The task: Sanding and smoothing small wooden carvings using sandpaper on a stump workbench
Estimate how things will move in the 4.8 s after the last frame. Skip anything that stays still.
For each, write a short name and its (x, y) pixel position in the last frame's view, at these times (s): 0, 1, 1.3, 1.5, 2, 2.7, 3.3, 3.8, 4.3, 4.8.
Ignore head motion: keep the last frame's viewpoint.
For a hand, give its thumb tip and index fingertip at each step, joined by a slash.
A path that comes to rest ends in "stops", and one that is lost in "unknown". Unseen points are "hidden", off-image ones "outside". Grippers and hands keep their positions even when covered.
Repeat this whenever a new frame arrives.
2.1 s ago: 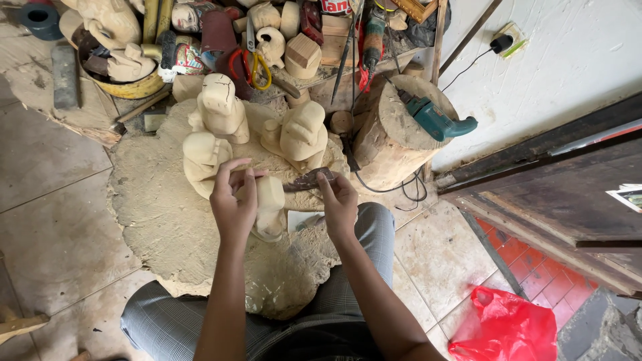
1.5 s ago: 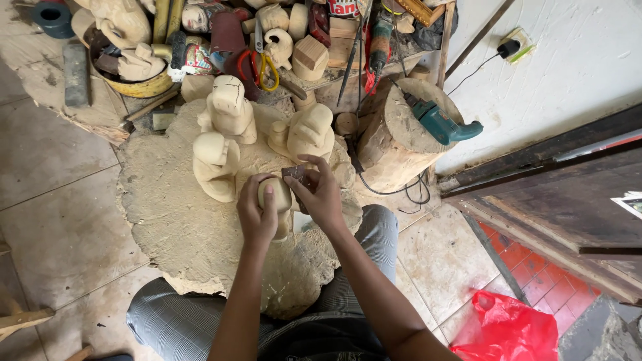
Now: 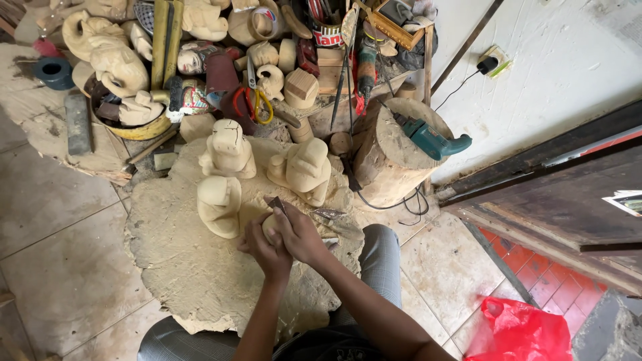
pale wooden figure carving with smooth head: (271, 231) (276, 225) stops
small folded dark sandpaper piece: (275, 204) (280, 195) (293, 213) (278, 196) (283, 196) (287, 204) (280, 196) (289, 204) (295, 214) (290, 213)
right hand: (278, 214)/(271, 209) (275, 193)/(266, 201) (295, 219)/(282, 200) (279, 206)/(268, 193) (280, 209)/(271, 190) (289, 211)/(279, 192) (281, 211)/(273, 188) (291, 216)/(283, 194) stops

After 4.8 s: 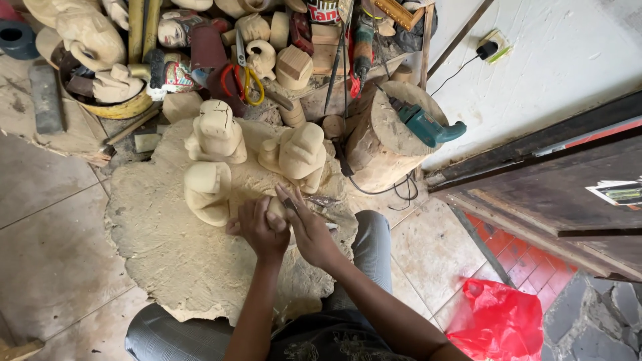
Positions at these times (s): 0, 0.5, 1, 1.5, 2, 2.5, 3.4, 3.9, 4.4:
pale wooden figure carving with smooth head: (275, 212) (274, 222) (263, 230) (273, 230) (274, 229) (260, 237) (253, 220) (257, 218) (258, 208)
small folded dark sandpaper piece: (288, 204) (289, 177) (299, 195) (296, 200) (299, 207) (303, 198) stops
left hand: (272, 211)/(273, 200) (257, 215)/(269, 203) (249, 210)/(258, 203) (270, 203)/(267, 202) (274, 208)/(273, 206) (243, 193)/(258, 210) (264, 223)/(248, 177) (270, 224)/(259, 176) (276, 205)/(241, 175)
right hand: (290, 211)/(278, 187) (288, 165)/(277, 164) (294, 184)/(289, 181) (296, 196)/(293, 197) (301, 194)/(298, 200) (270, 259)/(263, 209) (251, 245)/(263, 204) (251, 240)/(265, 202) (263, 235)/(272, 195)

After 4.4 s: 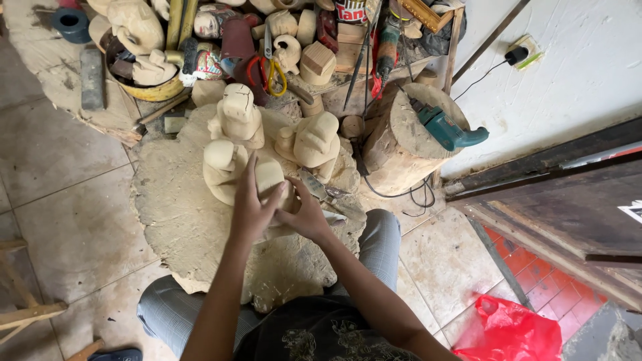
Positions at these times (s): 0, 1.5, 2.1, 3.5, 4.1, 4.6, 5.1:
left hand: (285, 184)/(255, 154) (283, 204)/(276, 173) (282, 180)/(278, 152) (257, 181)/(263, 160) (262, 184)/(262, 166) (252, 184)/(261, 166) (258, 184)/(260, 165)
right hand: (271, 214)/(284, 178) (271, 217)/(290, 179) (274, 217)/(291, 180) (283, 171)/(268, 158) (275, 175)/(268, 162) (287, 169)/(270, 159) (276, 177)/(267, 163)

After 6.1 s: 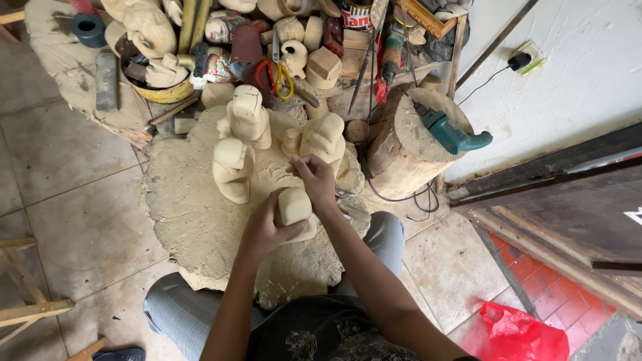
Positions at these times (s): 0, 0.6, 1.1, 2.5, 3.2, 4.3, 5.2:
pale wooden figure carving with smooth head: (294, 211) (230, 226) (203, 200) (206, 183) stops
pale wooden figure carving with notched head: (233, 168) (228, 167) (261, 165) (268, 159) stops
larger pale wooden figure carving: (319, 141) (319, 141) (319, 141) (319, 140) (327, 149) (273, 215) (273, 222)
left hand: (306, 226)/(287, 189) (226, 217)/(199, 201) (212, 193)/(168, 176) (215, 208)/(184, 191) (241, 206)/(231, 185) (252, 223)/(227, 185) (270, 231)/(248, 189)
right hand: (293, 156)/(292, 163) (233, 180)/(207, 142) (254, 171)/(255, 136) (309, 142)/(329, 108) (324, 199)/(344, 179) (321, 185)/(308, 169) (304, 193)/(292, 182)

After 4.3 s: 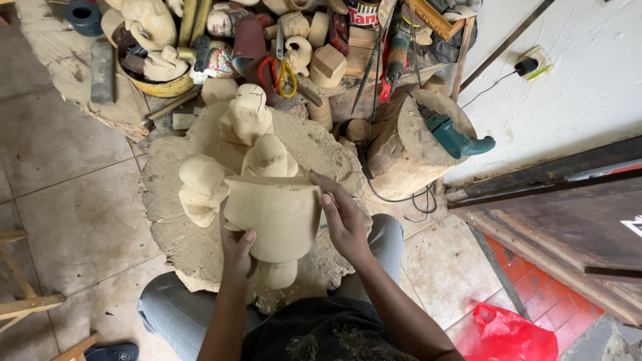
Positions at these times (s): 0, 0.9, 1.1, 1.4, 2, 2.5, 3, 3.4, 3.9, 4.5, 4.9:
small folded dark sandpaper piece: (320, 185) (320, 185) (320, 185) (320, 185) (320, 185) (317, 181) (289, 209) (289, 205) (298, 205) (309, 206) (309, 210)
left hand: (253, 231)/(228, 189) (271, 238)/(248, 193) (278, 226)/(264, 194) (284, 201)/(269, 188) (280, 212)/(272, 188) (279, 209)/(274, 187) (275, 205)/(273, 184) (273, 204)/(272, 184) (272, 205)/(272, 187) stops
right hand: (326, 195)/(313, 178) (308, 202)/(295, 189) (307, 204)/(299, 198) (319, 201)/(313, 204) (316, 194)/(313, 177) (316, 187)/(314, 178) (294, 228)/(292, 201) (292, 224)/(290, 198) (291, 223)/(285, 199) (322, 206)/(311, 205) (323, 179)/(318, 175)

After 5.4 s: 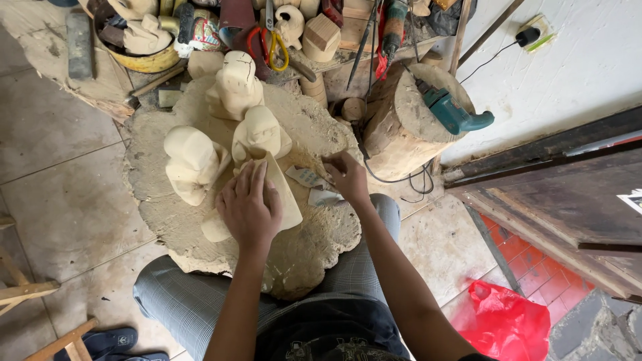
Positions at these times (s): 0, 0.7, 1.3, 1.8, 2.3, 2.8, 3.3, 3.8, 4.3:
worn brown sandpaper strip with pale backing: (329, 167) (316, 172) (288, 179) (278, 185) (270, 186) (285, 174) (277, 169) (282, 168) (288, 185)
left hand: (268, 184)/(264, 163) (269, 183)/(263, 162) (276, 186)/(272, 172) (264, 183)/(259, 184) (253, 182)/(251, 179) (265, 180)/(255, 167) (267, 180)/(257, 166) stops
right hand: (324, 166)/(327, 159) (318, 165)/(315, 163) (285, 188)/(286, 180) (295, 182)/(295, 180) (284, 194)/(282, 187) (290, 199)/(286, 183) (285, 190)/(277, 169) (288, 194)/(286, 173) (295, 210)/(290, 189)

